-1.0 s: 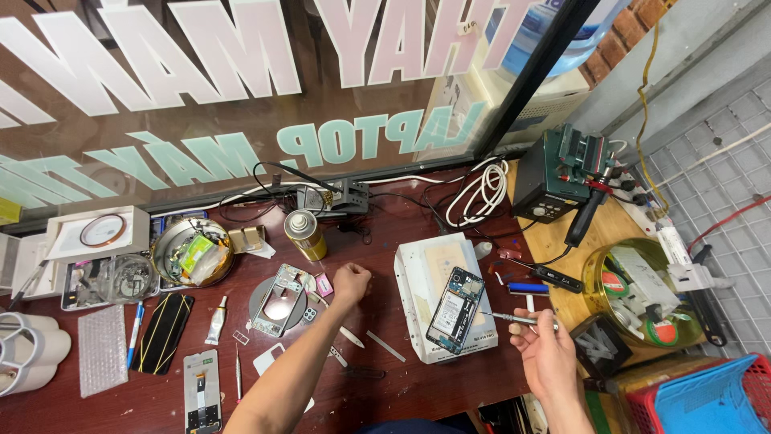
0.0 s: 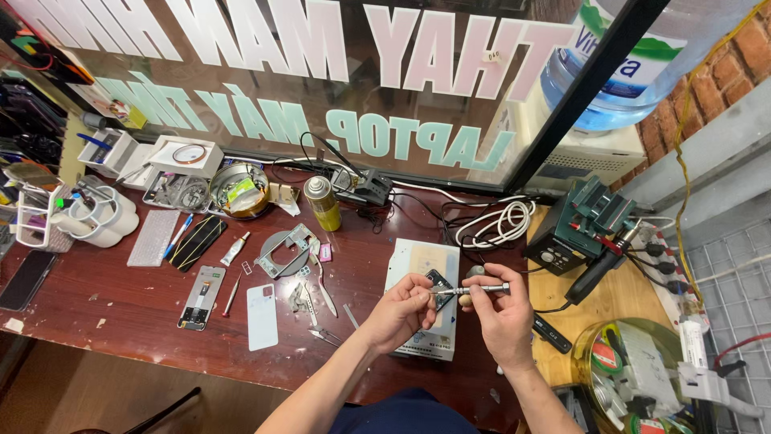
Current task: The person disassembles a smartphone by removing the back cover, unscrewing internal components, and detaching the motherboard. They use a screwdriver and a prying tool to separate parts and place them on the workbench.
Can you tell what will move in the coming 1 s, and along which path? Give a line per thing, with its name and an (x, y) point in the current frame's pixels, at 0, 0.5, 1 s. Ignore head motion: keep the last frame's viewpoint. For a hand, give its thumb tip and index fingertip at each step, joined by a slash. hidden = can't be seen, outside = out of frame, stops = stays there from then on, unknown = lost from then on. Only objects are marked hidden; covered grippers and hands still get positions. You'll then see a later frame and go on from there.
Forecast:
silver precision screwdriver: (475, 289) (469, 288) (456, 262)
left hand: (425, 293)/(429, 286) (424, 290)/(428, 285) (424, 279)/(443, 262)
right hand: (475, 288)/(485, 268) (467, 287)/(477, 269) (454, 266)/(458, 250)

